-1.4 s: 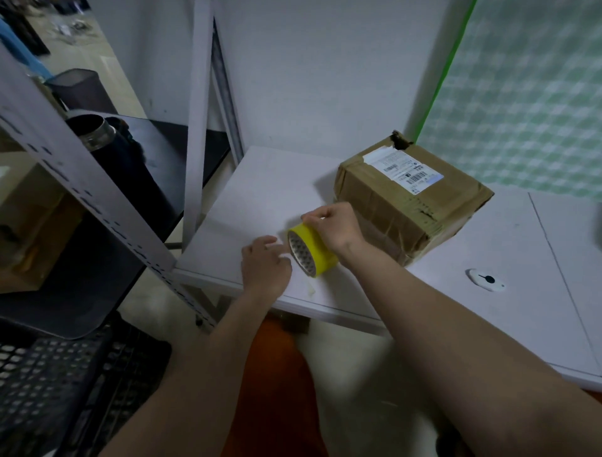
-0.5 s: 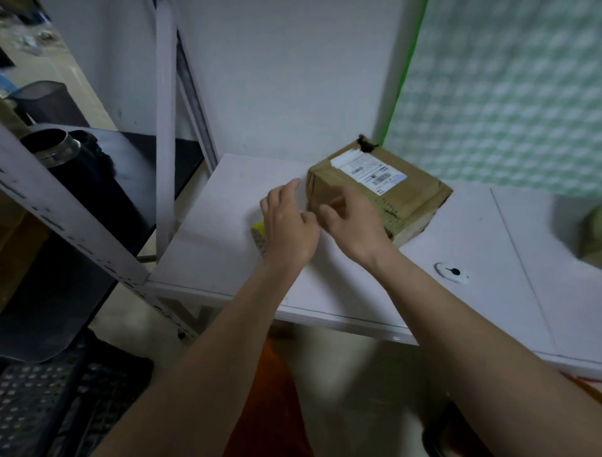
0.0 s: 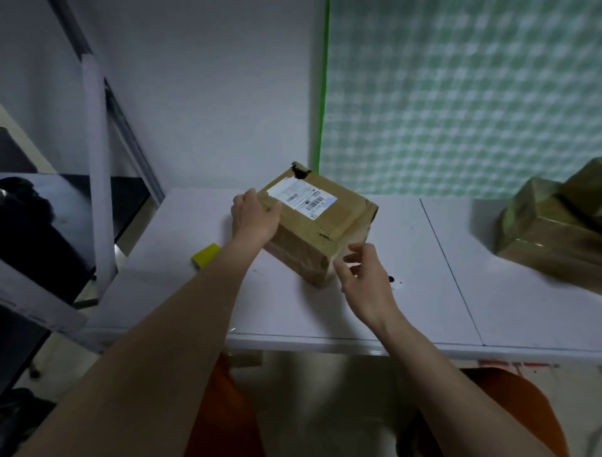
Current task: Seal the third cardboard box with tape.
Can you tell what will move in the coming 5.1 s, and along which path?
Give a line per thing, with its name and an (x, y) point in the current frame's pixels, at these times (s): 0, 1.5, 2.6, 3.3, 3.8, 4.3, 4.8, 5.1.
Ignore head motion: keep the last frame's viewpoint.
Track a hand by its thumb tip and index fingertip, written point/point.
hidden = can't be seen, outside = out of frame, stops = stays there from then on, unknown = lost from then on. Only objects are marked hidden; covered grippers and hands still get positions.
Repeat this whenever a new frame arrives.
cardboard box with white shipping label: (310, 222) (340, 267) stops
left hand: (276, 198)/(251, 188) (348, 305)/(326, 261) (341, 319)/(320, 286) (344, 319)/(324, 283) (334, 313)/(313, 278) (331, 311)/(312, 279) (325, 308)/(318, 274) (328, 307)/(320, 279)
right hand: (334, 258)/(346, 249) (364, 274)/(363, 273) (346, 284)/(350, 278) (344, 289)/(342, 286) (323, 280)/(323, 280) (337, 319)/(332, 312) (339, 315)/(340, 306) (346, 288)/(343, 290)

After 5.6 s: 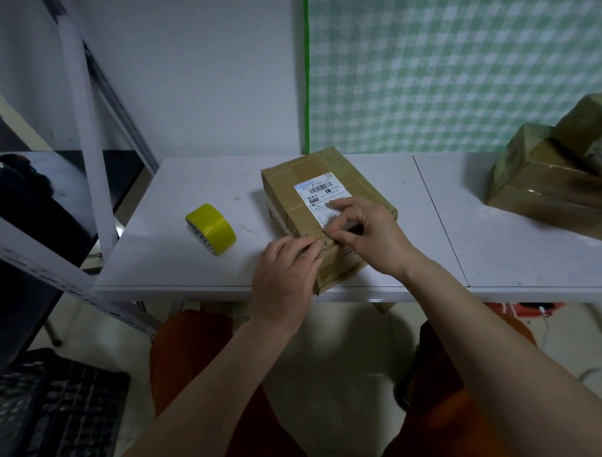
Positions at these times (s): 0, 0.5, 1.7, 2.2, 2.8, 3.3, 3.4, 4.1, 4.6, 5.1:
yellow tape roll: (211, 229) (211, 229) (211, 229) (211, 229) (208, 230) (215, 238) (217, 238) (201, 195) (239, 196) (263, 207)
left hand: (315, 255)/(314, 238) (326, 278)/(303, 236) (314, 270)/(298, 220) (269, 258)/(271, 250) (229, 256)/(184, 230) (232, 266)/(206, 232) (232, 268)/(207, 230) (219, 244)/(178, 212) (235, 236)/(204, 180) (237, 213)/(224, 172)
right hand: (331, 235)/(328, 235) (346, 217)/(353, 202) (334, 220)/(363, 196) (307, 208)/(311, 194) (190, 221)/(215, 207) (197, 235)/(220, 232) (197, 235)/(220, 232) (190, 181)/(207, 186) (247, 168)/(236, 179) (272, 185)/(252, 193)

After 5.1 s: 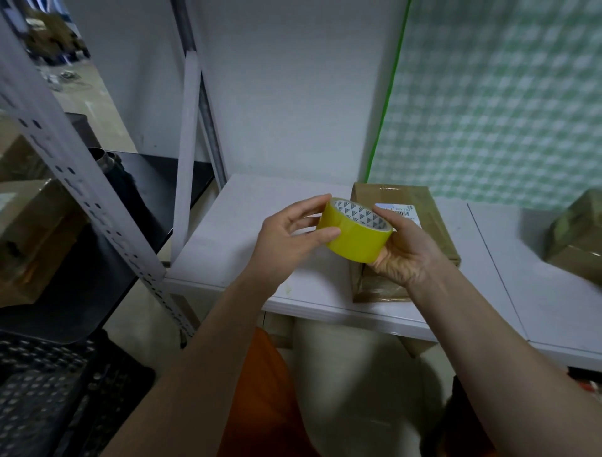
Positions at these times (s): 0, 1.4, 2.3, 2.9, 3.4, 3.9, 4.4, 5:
yellow tape roll: (355, 230) (358, 222) (396, 227) (402, 228) (400, 225) (397, 221) (399, 227) (390, 233)
left hand: (334, 232)/(329, 195) (357, 241)/(370, 218) (402, 255)/(416, 222) (407, 253)/(421, 219) (407, 250)/(420, 218) (402, 247)/(419, 222) (407, 251)/(423, 229) (395, 258)/(405, 244)
right hand: (367, 212)/(344, 216) (359, 218)/(386, 184) (404, 227)/(403, 222) (413, 224)/(414, 216) (412, 228)/(414, 224) (411, 222)/(415, 203) (419, 218)/(416, 221) (412, 227)/(409, 230)

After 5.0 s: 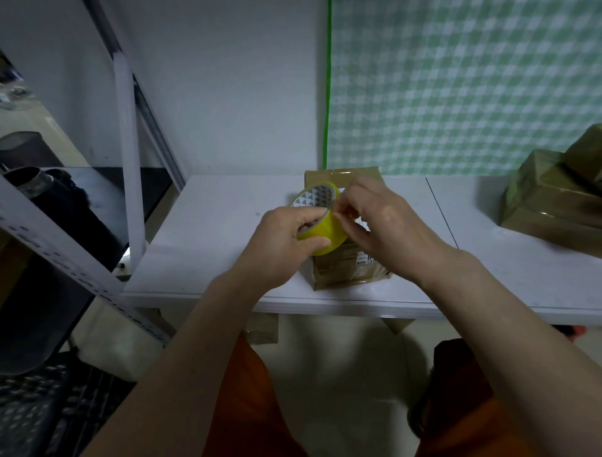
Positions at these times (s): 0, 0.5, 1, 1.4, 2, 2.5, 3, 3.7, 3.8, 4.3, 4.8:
yellow tape roll: (320, 219) (328, 216) (325, 210) (322, 211) (323, 221) (319, 223) (303, 234) (330, 246) (334, 238) (366, 203) (378, 213)
left hand: (328, 243)/(339, 228) (341, 235)/(350, 207) (339, 235)/(351, 203) (338, 239)/(347, 220) (333, 240)/(347, 214) (329, 226)/(325, 187) (319, 216)/(317, 185) (314, 207)/(318, 199) (309, 201)/(311, 193) (314, 193)/(312, 189) (297, 224)/(292, 221)
right hand: (338, 210)/(340, 213) (340, 208)/(337, 200) (334, 211)/(334, 200) (341, 204)/(341, 210) (338, 209)/(335, 208) (346, 205)/(345, 211) (326, 196)/(327, 205) (359, 191)/(358, 173) (337, 217)/(347, 187) (366, 223)/(382, 183) (402, 224)/(407, 185)

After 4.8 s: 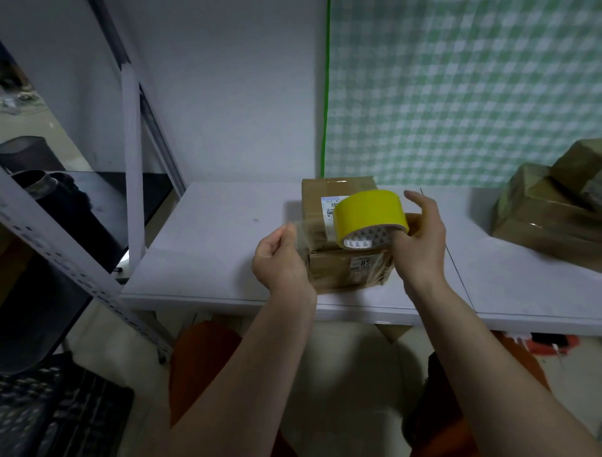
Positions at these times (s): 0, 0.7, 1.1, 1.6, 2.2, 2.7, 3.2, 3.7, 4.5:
yellow tape roll: (371, 220) (355, 261) (338, 267) (332, 266) (380, 241) (377, 224) (373, 224) (370, 223) (368, 225)
cardboard box with white shipping label: (344, 235) (344, 235) (344, 235) (346, 225) (313, 207) (299, 202) (298, 202) stops
left hand: (292, 229)/(288, 227) (319, 209)/(319, 205) (323, 221)/(321, 215) (324, 219)/(307, 176) (319, 211)/(291, 199) (348, 236)/(351, 203) (329, 240)/(312, 198) (351, 249)/(344, 204) (346, 248)/(327, 201)
right hand: (393, 231)/(399, 194) (343, 275)/(363, 266) (316, 283)/(337, 271) (311, 283)/(328, 268) (388, 247)/(406, 235) (391, 240)/(388, 223) (388, 242)/(383, 226) (385, 240)/(381, 225) (381, 244)/(378, 228)

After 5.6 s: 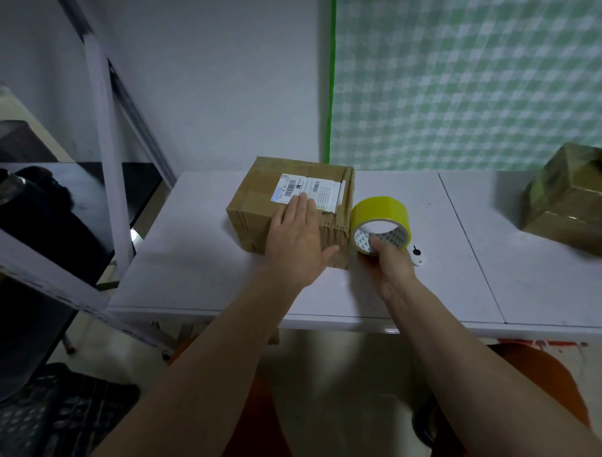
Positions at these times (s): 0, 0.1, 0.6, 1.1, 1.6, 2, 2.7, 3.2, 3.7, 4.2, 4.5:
yellow tape roll: (381, 226) (380, 227) (374, 223) (330, 150) (371, 155) (382, 153) (434, 153) (415, 184) (386, 189) (370, 175) (295, 210)
cardboard box with white shipping label: (293, 210) (292, 210) (288, 210) (333, 218) (322, 225) (322, 224) (324, 222) (322, 222) (302, 219) (322, 221) (298, 240)
left hand: (339, 238)/(310, 191) (335, 236)/(309, 191) (313, 230)/(267, 187) (349, 206)/(290, 162) (337, 224)/(295, 175) (347, 211)/(290, 146) (346, 212)/(298, 155) (340, 211)/(300, 156) (305, 221)/(270, 186) (306, 253)/(268, 208) (295, 261)/(249, 211)
right hand: (366, 240)/(367, 237) (365, 240)/(364, 239) (349, 231)/(342, 234) (349, 138)/(351, 153) (388, 157)/(382, 156) (400, 151)/(390, 151) (462, 155)/(446, 127) (434, 182)/(421, 172) (363, 211)/(355, 219) (366, 182)/(355, 192) (312, 215)/(327, 207)

